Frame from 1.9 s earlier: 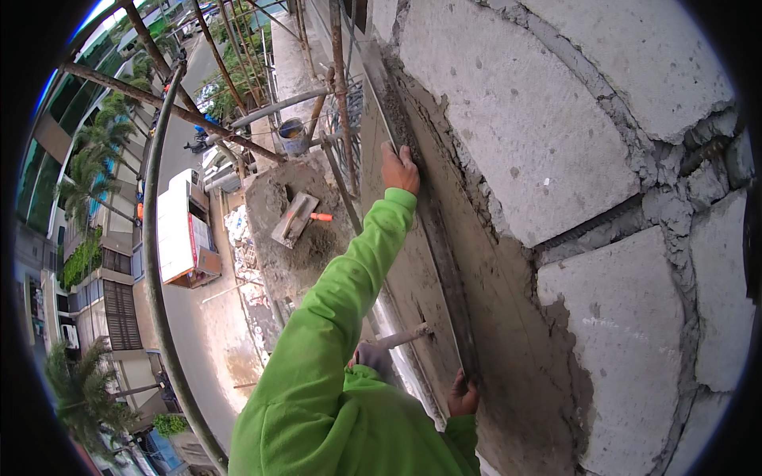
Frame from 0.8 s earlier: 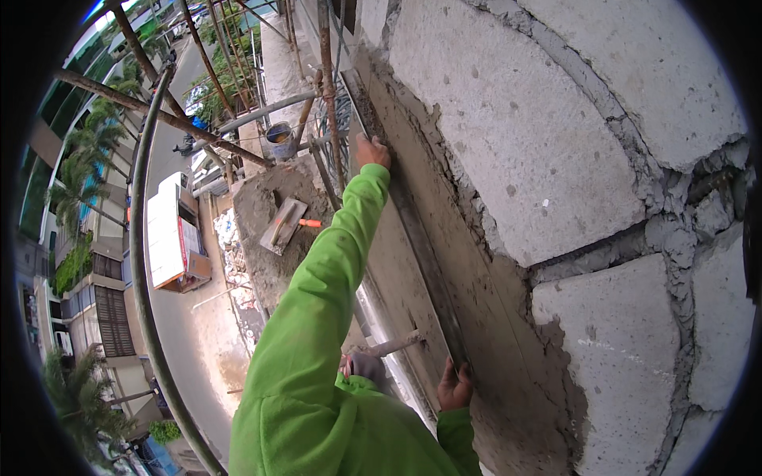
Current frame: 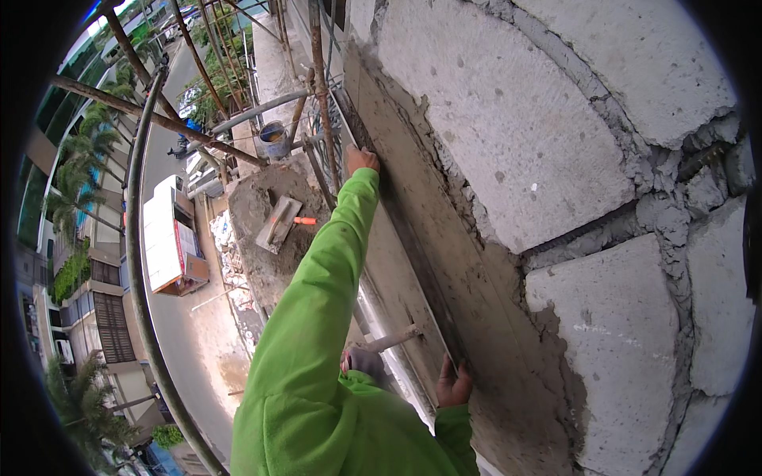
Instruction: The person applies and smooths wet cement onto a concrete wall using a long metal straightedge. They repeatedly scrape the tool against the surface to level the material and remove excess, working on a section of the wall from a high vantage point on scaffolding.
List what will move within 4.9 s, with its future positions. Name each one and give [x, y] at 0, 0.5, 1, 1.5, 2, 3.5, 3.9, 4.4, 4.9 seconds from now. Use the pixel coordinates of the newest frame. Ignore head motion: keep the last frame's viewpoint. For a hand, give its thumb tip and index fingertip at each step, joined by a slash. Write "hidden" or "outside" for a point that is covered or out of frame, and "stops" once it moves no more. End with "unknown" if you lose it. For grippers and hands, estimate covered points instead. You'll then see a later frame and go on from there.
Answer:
long metal straightedge: [402, 228] [421, 239] [405, 218] [410, 211] [417, 222] [419, 245] [428, 244] [439, 271] [431, 265]
left hand: [349, 149]/[361, 150] [384, 161]/[382, 162] [364, 127]/[360, 128] [368, 121]/[366, 124] [380, 137]/[372, 134] [381, 156]/[375, 152] [390, 155]/[383, 151] [407, 189]/[400, 183] [407, 183]/[400, 171]
right hand: [468, 364]/[465, 355] [476, 389]/[470, 381] [470, 356]/[467, 347] [470, 361]/[465, 353] [471, 377]/[468, 368] [471, 385]/[469, 375] [474, 391]/[471, 383] [481, 405]/[480, 397] [468, 396]/[471, 387]

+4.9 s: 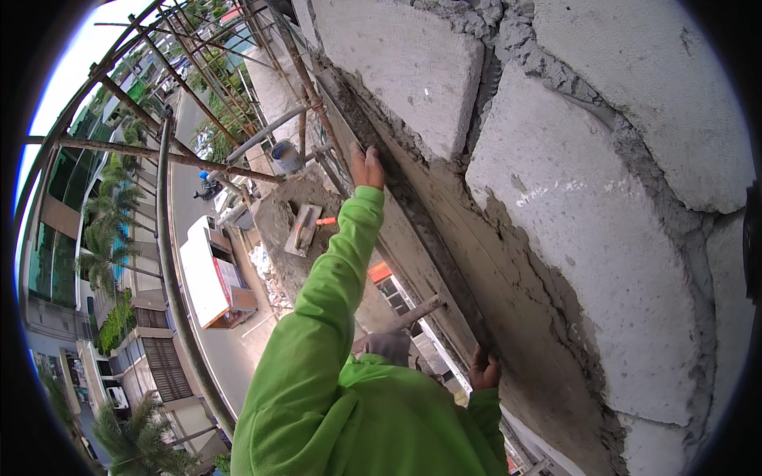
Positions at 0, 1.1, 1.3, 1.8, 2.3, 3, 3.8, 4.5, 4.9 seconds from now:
long metal straightedge: [417, 217] [464, 277] [466, 302] [485, 313] [488, 306] [488, 304] [486, 298] [475, 332] [451, 307]
left hand: [371, 146]/[365, 139] [408, 176]/[396, 175] [401, 207]/[394, 201] [409, 208]/[409, 209] [421, 197]/[411, 203] [450, 232]/[436, 229] [454, 237]/[440, 233] [436, 265]/[419, 258] [399, 227]/[386, 218]
right hand: [492, 354]/[494, 343] [540, 411]/[541, 404] [549, 424]/[550, 417] [563, 439]/[562, 431] [550, 435]/[554, 428] [550, 436]/[552, 431] [545, 437]/[549, 431] [537, 439]/[541, 434] [529, 438]/[532, 433]

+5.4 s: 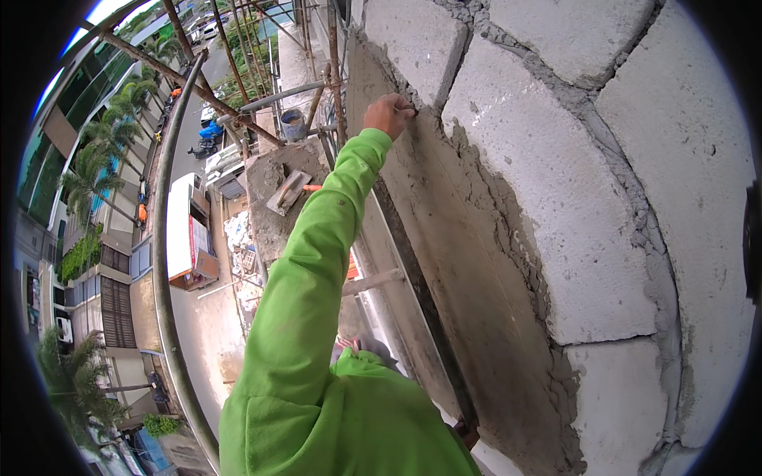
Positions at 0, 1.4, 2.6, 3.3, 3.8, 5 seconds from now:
long metal straightedge: [407, 256] [429, 242] [466, 304] [488, 339] [486, 335] [503, 377]
left hand: [407, 111]/[403, 106] [384, 142]/[377, 150] [420, 187]/[410, 193] [454, 230]/[442, 232] [454, 228]/[442, 227] [471, 274]/[456, 272]
right hand: [460, 411]/[465, 408] [492, 402]/[491, 393] [515, 450]/[514, 443] [516, 470]/[518, 463] [510, 469]/[516, 463] outside

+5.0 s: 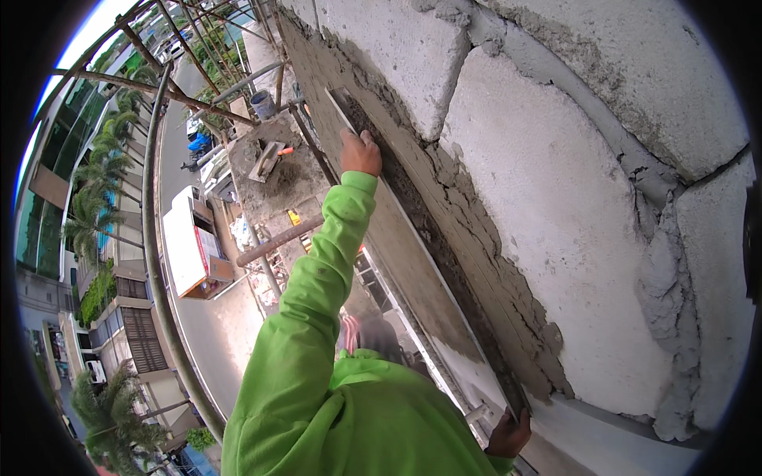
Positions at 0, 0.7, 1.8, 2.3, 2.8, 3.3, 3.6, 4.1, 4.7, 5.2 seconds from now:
long metal straightedge: [432, 236] [451, 255] [458, 255] [452, 254] [416, 215] [441, 235] [431, 237] [439, 240] [418, 211] [441, 257]
left hand: [367, 131]/[356, 135] [390, 153]/[378, 155] [403, 159]/[388, 161] [395, 160]/[380, 160] [355, 105]/[343, 110] [388, 144]/[375, 145] [371, 133]/[359, 137] [376, 141]/[368, 146] [375, 143]/[375, 137] [366, 136]/[370, 135]
right hand: [513, 414]/[519, 407] [524, 436]/[537, 430] [521, 434]/[528, 428] [516, 429]/[520, 423] [502, 380]/[500, 371] [507, 414]/[513, 408] [514, 413]/[519, 406] [537, 426]/[536, 416] [529, 399]/[532, 388] [526, 397]/[532, 391]

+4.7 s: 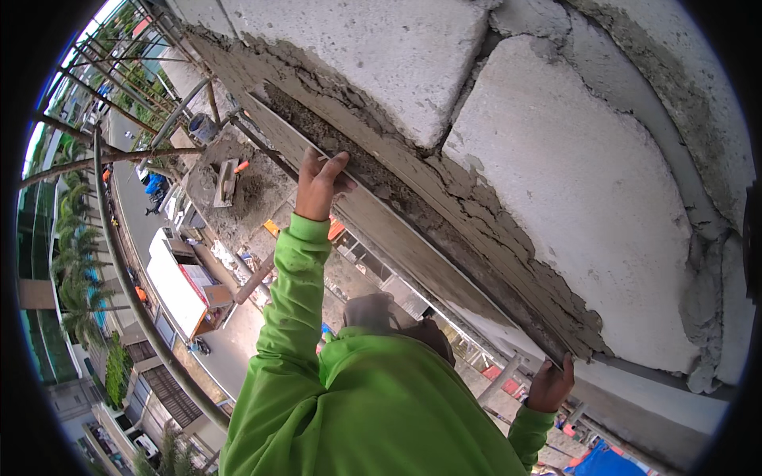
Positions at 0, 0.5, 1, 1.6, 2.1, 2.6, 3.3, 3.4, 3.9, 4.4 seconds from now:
long metal straightedge: [417, 217] [458, 262] [455, 255] [438, 241] [440, 244] [439, 244] [429, 237] stops
left hand: [344, 155]/[341, 146] [330, 149]/[333, 145] [336, 154]/[347, 151] [324, 146]/[332, 150] [335, 154]/[345, 162] [327, 148]/[332, 157] [332, 155]/[344, 160] [332, 156]/[345, 161] [337, 162]/[350, 161] [326, 151]/[339, 154]
right hand: [569, 359]/[568, 348] [567, 359]/[570, 352] [567, 360]/[568, 355] [576, 359]/[578, 356] [573, 359]/[573, 357] [572, 357]/[569, 355] [565, 360]/[565, 357] [570, 364]/[571, 359] [567, 369]/[567, 363] [569, 358]/[568, 352]

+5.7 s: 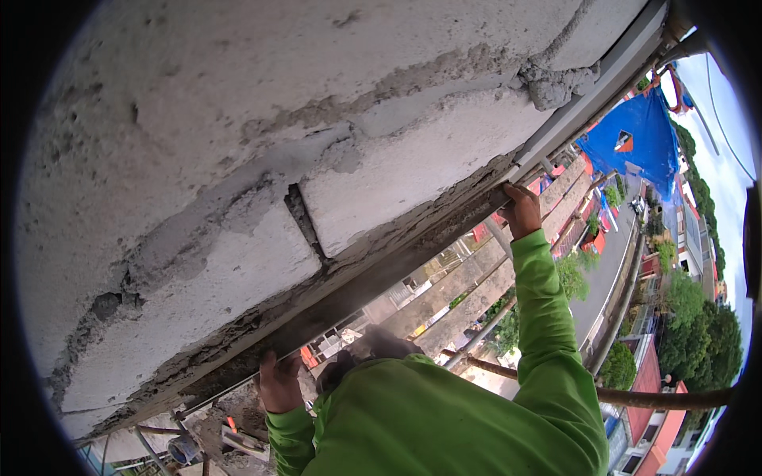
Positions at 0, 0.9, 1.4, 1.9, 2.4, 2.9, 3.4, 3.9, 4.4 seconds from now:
long metal straightedge: [360, 292] [332, 309] [309, 329] [283, 342] [287, 337] [302, 335] [293, 334] [290, 344] [260, 353]
left hand: [266, 356]/[271, 344] [257, 359]/[262, 349] [229, 382]/[236, 373] [202, 391]/[210, 382] [212, 384]/[220, 374] [239, 378]/[246, 370] [226, 377]/[238, 369] [225, 387]/[232, 378] [188, 404]/[196, 396]
right hand: [511, 185]/[503, 184] [508, 185]/[502, 185] [490, 201]/[485, 201] [490, 201]/[484, 198] [488, 197]/[480, 197] [485, 204]/[477, 201] [495, 192]/[487, 190] [479, 208]/[471, 207] [470, 212]/[460, 209]

